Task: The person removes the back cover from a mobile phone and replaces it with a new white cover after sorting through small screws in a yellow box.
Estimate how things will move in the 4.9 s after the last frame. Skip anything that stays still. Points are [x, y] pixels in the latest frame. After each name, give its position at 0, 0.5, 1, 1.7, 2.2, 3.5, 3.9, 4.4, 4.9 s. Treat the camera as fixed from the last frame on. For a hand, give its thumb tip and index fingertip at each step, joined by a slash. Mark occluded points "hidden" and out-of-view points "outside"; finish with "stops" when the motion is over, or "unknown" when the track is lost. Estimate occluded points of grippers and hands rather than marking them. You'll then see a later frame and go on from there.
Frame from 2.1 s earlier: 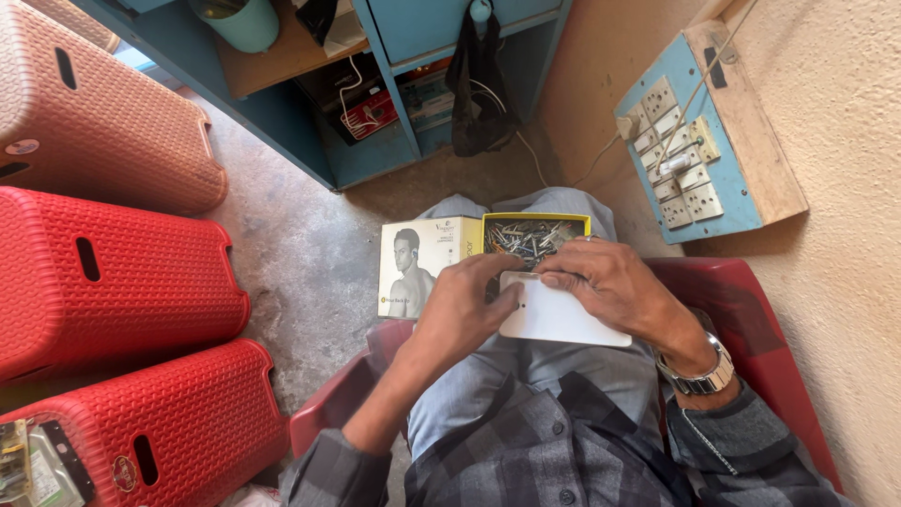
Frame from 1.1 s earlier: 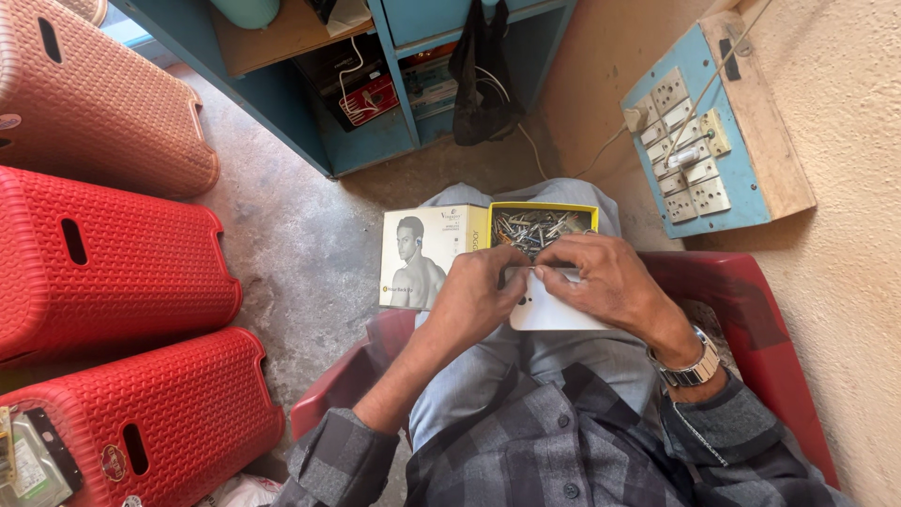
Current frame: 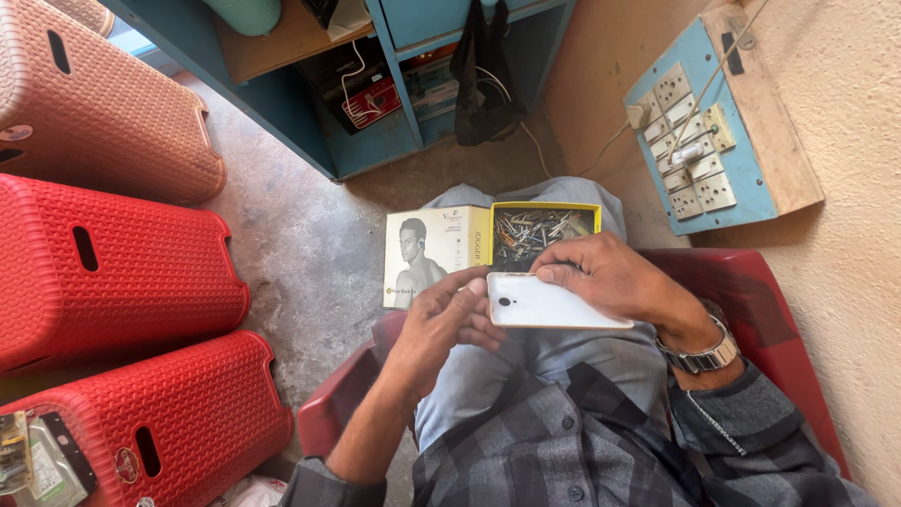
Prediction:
white phone back cover: [558, 301] [502, 286] [449, 262] [460, 264] [496, 279] [509, 332] [529, 335] [532, 360] [536, 327]
black-screened smartphone: hidden [562, 291] [530, 292] [622, 242] [580, 241] [509, 305] [523, 306] [530, 328] [535, 331]
left hand: [478, 286]/[488, 275] [433, 287]/[444, 265] [384, 270]/[395, 248] [399, 271]/[406, 249] [432, 283]/[438, 258] [463, 297]/[479, 280] [460, 304]/[480, 286] [482, 313]/[494, 306] [496, 344]/[493, 323]
right hand: [540, 277]/[535, 275] [578, 255]/[574, 222] [521, 323]/[516, 263] [641, 255]/[603, 205] [595, 265]/[573, 236] [514, 346]/[494, 300] [588, 276]/[570, 256] [576, 302]/[555, 297] [571, 340]/[557, 317]

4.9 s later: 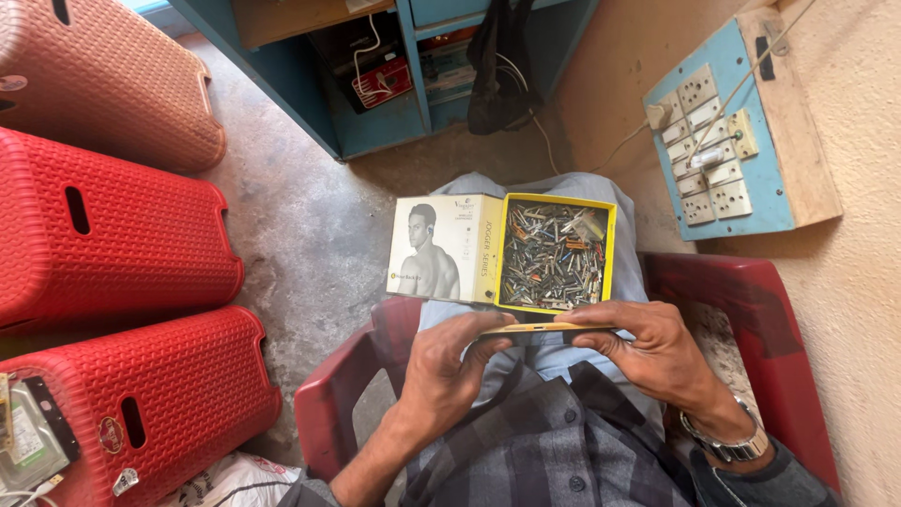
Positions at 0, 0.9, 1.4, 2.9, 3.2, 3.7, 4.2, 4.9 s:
white phone back cover: [546, 327] [545, 327] [541, 327] [545, 393] [547, 394] [549, 395] [548, 393] [541, 394]
black-screened smartphone: [546, 331] [545, 344] [538, 347] [525, 400] [528, 402] [530, 402] [528, 402] [522, 402]
left hand: [505, 341]/[505, 320] [500, 346]/[500, 319] [498, 335]/[493, 309] [518, 371]/[507, 349] [521, 376]/[512, 351] [525, 375]/[514, 353] [524, 372]/[513, 350] [516, 369]/[507, 352]
right hand: [580, 342]/[568, 318] [575, 348]/[564, 323] [565, 359]/[556, 335] [540, 372]/[538, 374] [540, 366]/[540, 376] [541, 366]/[544, 376] [537, 362]/[541, 375] [537, 377]/[536, 376]

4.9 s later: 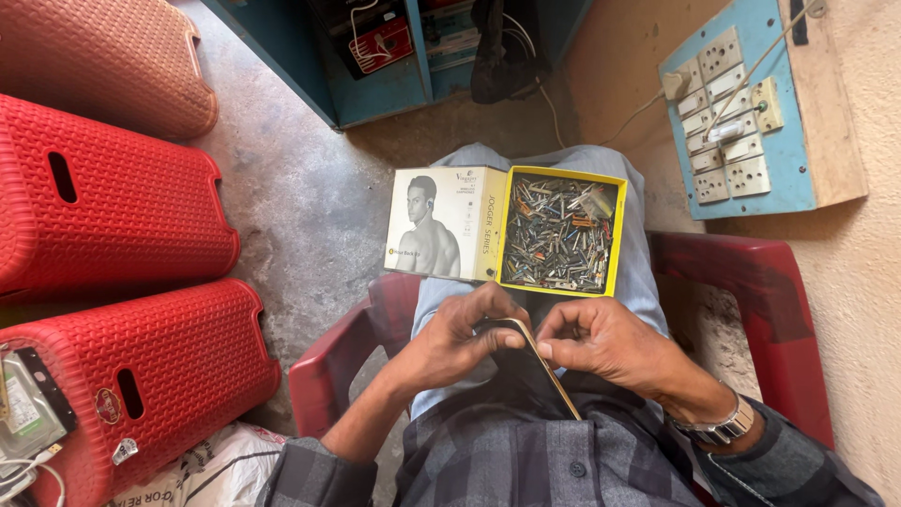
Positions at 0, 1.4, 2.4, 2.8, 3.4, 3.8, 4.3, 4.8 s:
white phone back cover: [548, 368] [556, 323] [533, 319] [516, 318] stops
black-screened smartphone: [528, 375] [556, 329] [538, 329] [539, 337] stops
left hand: [523, 342]/[515, 324] [522, 335]/[527, 310] stops
right hand: [544, 350]/[542, 350] [564, 344]/[564, 313] [564, 343]/[540, 314] [567, 344]/[525, 313] [556, 346]/[526, 312] [556, 348]/[527, 315] stops

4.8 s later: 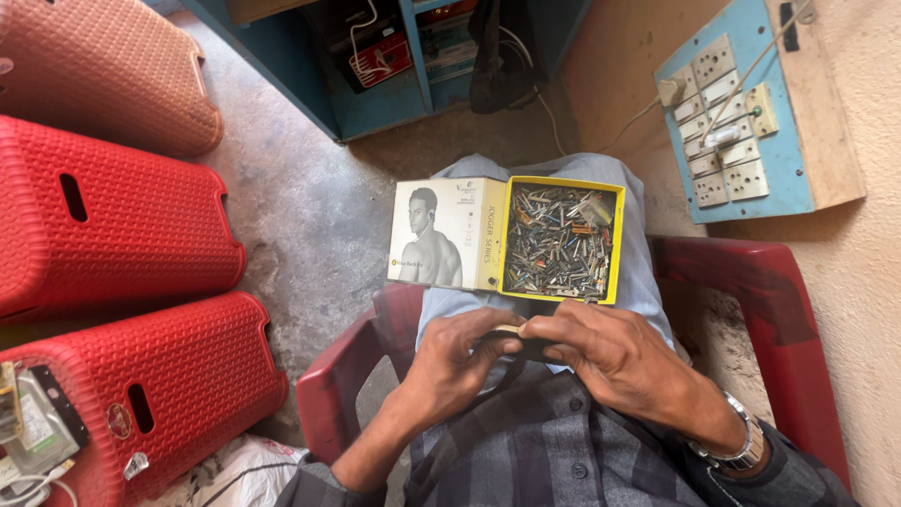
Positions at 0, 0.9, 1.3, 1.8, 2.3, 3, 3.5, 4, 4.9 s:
white phone back cover: [515, 328] [527, 323] [523, 323] [522, 322] [543, 321] [539, 320] [538, 321] [544, 324] [552, 332]
black-screened smartphone: [535, 346] [534, 338] [531, 336] [529, 336] [541, 329] [538, 339] [539, 340] [541, 344] [552, 337]
right hand: [551, 357]/[527, 325] [547, 345]/[539, 317] [546, 343]/[533, 321] [545, 343]/[536, 320] [552, 339]/[558, 314] [551, 343]/[556, 314] [551, 346]/[557, 317] [555, 351]/[561, 314] [597, 345]/[587, 321]

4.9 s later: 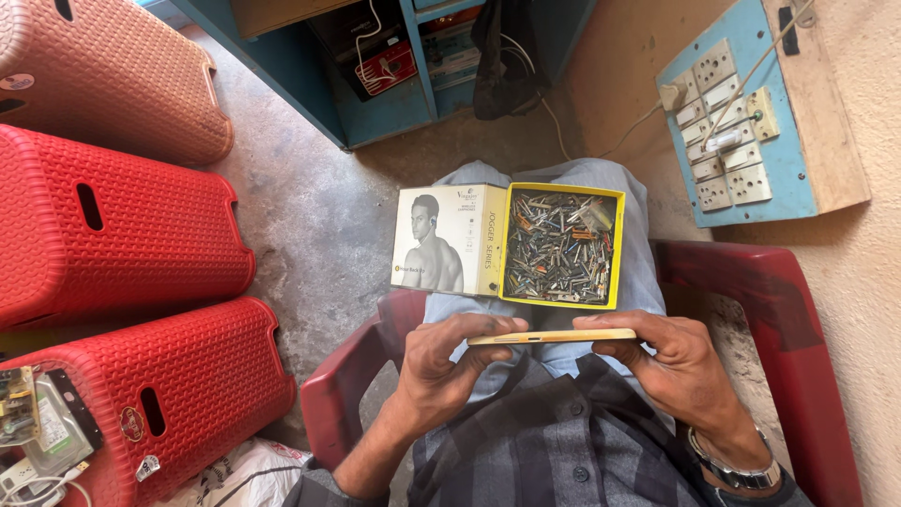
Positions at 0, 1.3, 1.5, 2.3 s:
white phone back cover: [552, 335] [543, 301] [548, 308] [558, 331]
left hand: [509, 350]/[501, 329] [507, 353]/[497, 304] [510, 355]/[497, 312] [512, 360]/[509, 332]
right hand: [597, 349]/[587, 325] [595, 357]/[593, 288] [593, 355]/[591, 290] [596, 356]/[585, 317]

